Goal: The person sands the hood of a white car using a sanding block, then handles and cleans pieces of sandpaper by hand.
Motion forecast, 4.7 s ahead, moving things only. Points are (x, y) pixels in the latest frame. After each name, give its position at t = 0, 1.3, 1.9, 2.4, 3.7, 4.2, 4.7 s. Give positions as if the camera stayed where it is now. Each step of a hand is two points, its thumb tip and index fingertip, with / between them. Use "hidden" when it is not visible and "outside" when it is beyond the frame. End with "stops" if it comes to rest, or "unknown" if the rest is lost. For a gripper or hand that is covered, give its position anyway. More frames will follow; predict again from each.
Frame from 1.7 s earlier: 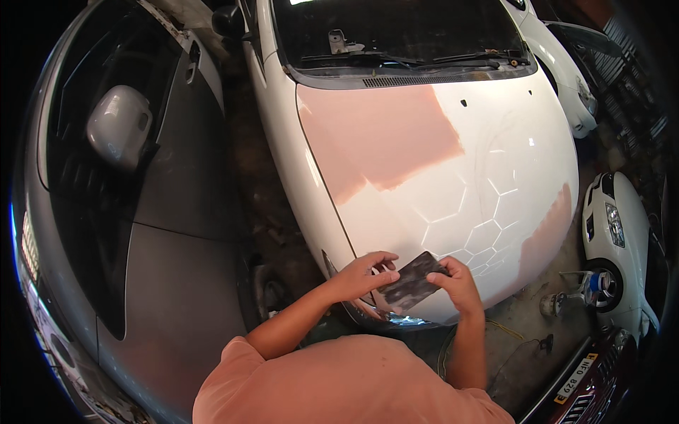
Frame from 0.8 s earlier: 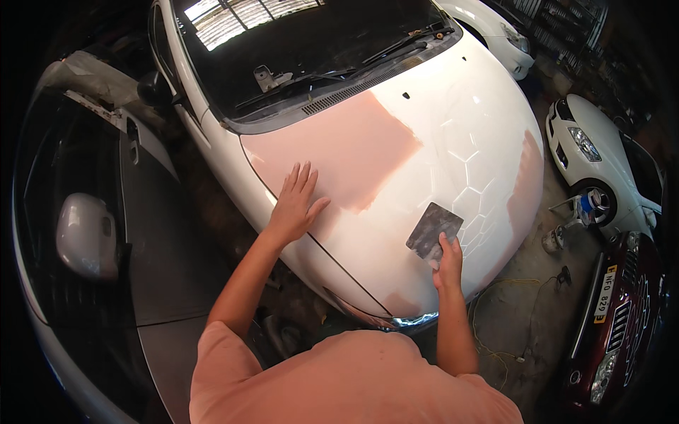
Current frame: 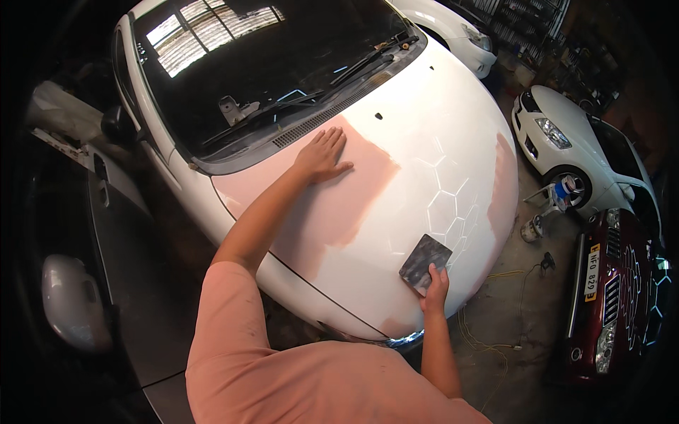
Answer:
dark gray sandpaper sheet: (425, 264) (450, 247) (447, 246) (392, 268) (336, 251) (334, 250) (245, 211)
right hand: (431, 265)/(430, 257) (457, 248)/(455, 241) (456, 247)/(452, 239) (396, 268)/(392, 257) (334, 247)/(335, 239) (329, 244)/(332, 236) (241, 207)/(243, 202)

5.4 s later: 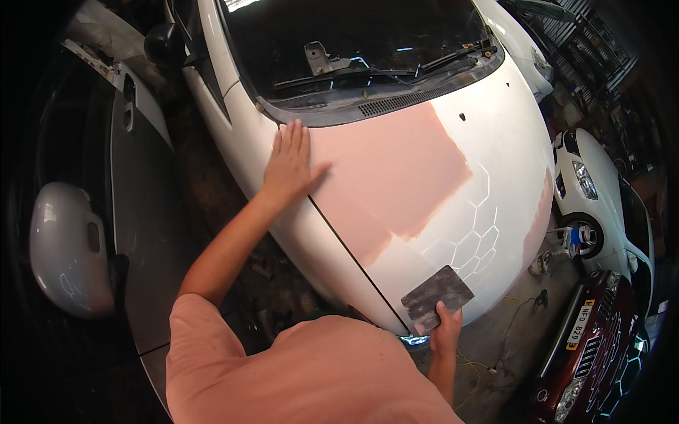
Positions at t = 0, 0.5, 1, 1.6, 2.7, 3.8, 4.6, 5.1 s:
dark gray sandpaper sheet: (437, 299) (443, 282) (474, 256) (394, 145) (429, 124) (487, 233) (365, 165) (382, 122)
left hand: (328, 160)/(306, 125) (403, 150)/(390, 118) (334, 180)/(335, 155) (340, 193)/(341, 184) (326, 199)/(325, 184) (317, 192)/(322, 176) (324, 200)/(328, 182) (343, 132)/(347, 124)
right hand: (440, 301)/(445, 287) (446, 290)/(452, 272) (476, 263)/(477, 252) (406, 151)/(389, 137) (436, 145)/(427, 114) (494, 223)/(489, 221) (368, 151)/(363, 155) (366, 156)/(354, 128)

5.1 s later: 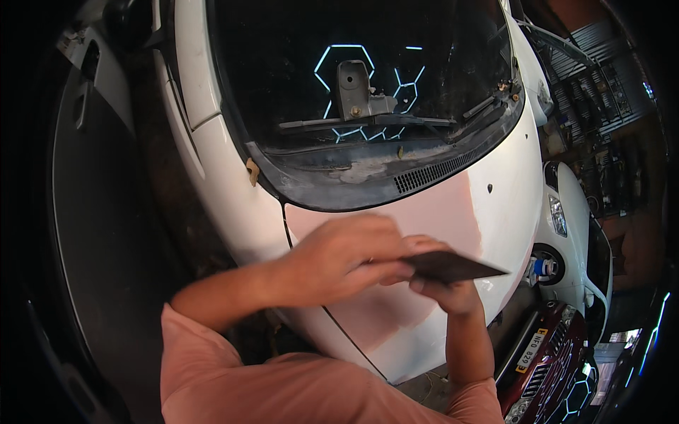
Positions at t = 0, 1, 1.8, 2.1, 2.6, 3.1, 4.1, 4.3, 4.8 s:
dark gray sandpaper sheet: (448, 266) (447, 233) (395, 254) (375, 255) (336, 235) (406, 279) (352, 262) (351, 240) (340, 217)
left hand: (397, 275)/(402, 260) (429, 4)/outside outside outside outside outside outside stops
right hand: (409, 290)/(402, 249) (451, 228)/(421, 211) (403, 250)/(367, 226) (377, 250)/(343, 225) (332, 245)/(299, 210) (401, 284)/(386, 272) (316, 272)/(310, 284) (314, 257)/(307, 265) (307, 234)/(299, 248)

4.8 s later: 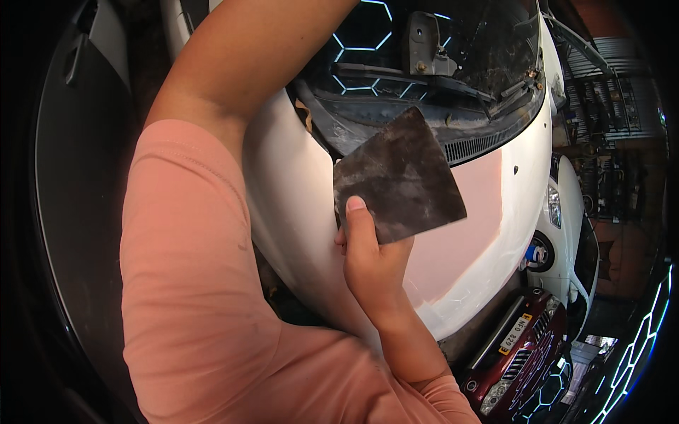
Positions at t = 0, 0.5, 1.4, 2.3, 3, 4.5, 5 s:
dark gray sandpaper sheet: (399, 181) (466, 345) (445, 348) (458, 350) (470, 339) (438, 306) (385, 259)
left hand: outside outside (388, 281)/(387, 244) (377, 196)/(321, 170) (407, 286)/(378, 279) (388, 343)/(388, 333) (339, 284)/(334, 256)
right hand: (357, 199)/(344, 214) (442, 335)/(445, 310) (433, 355)/(429, 344) (459, 354)/(456, 344) (470, 346)/(467, 333) (439, 315)/(438, 300) (391, 264)/(384, 246)

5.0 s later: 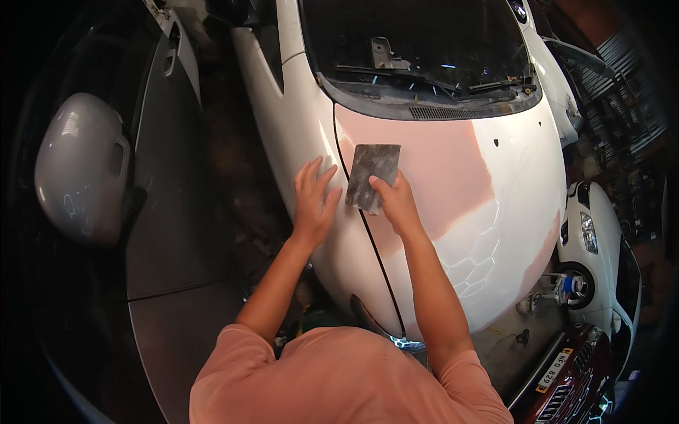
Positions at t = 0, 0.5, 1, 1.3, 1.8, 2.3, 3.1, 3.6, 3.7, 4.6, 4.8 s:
dark gray sandpaper sheet: (372, 177) (362, 144) (369, 145) (365, 141) (366, 148) (362, 149) (420, 258) (407, 316) (413, 318) (425, 336) (437, 334)
left hand: (337, 190)/(335, 169) (352, 178)/(354, 156) (356, 180)/(357, 156) (356, 179)/(356, 155) (355, 181)/(356, 156) (353, 180)/(355, 157) (350, 168)/(348, 130) (343, 176)/(338, 147) (350, 210)/(345, 182) (332, 180)/(305, 150) (353, 177)/(332, 145)
right hand: (375, 176)/(373, 171) (365, 146)/(364, 140) (369, 144)/(367, 136) (368, 143)/(365, 136) (370, 150)/(367, 143) (367, 152)/(365, 142) (422, 263)/(421, 247) (408, 323)/(406, 311) (413, 325)/(412, 312) (426, 344)/(425, 326) (438, 340)/(437, 324)

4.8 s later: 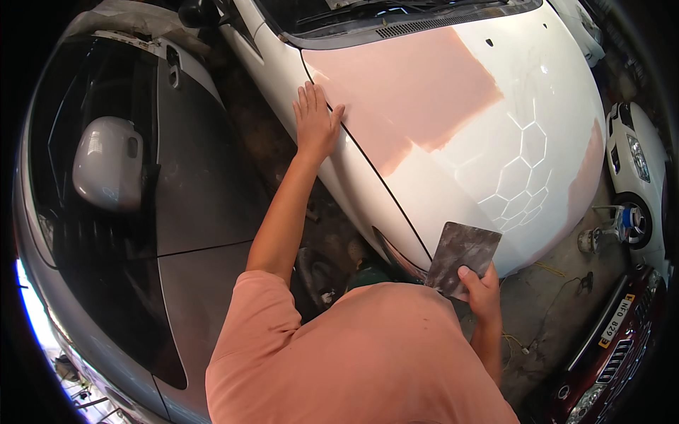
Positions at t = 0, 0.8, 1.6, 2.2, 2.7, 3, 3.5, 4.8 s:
dark gray sandpaper sheet: (463, 261) (412, 197) (350, 91) (345, 88) (363, 68) (460, 175) (516, 286) hidden
left hand: (343, 109)/(316, 86) (381, 190)/(385, 187) (294, 13)/(266, 5) (291, 13)/(267, 5) (277, 19)/(265, 9) (376, 70)/(371, 44) (291, 54)/(272, 37) (317, 81)/(299, 63)
right hand: (463, 267)/(463, 249) (410, 212)/(408, 199) (344, 104)/(323, 90) (337, 100)/(317, 82) (361, 79)/(336, 60) (463, 188)/(454, 157) (517, 289)/(527, 262) (446, 333)/(442, 324)

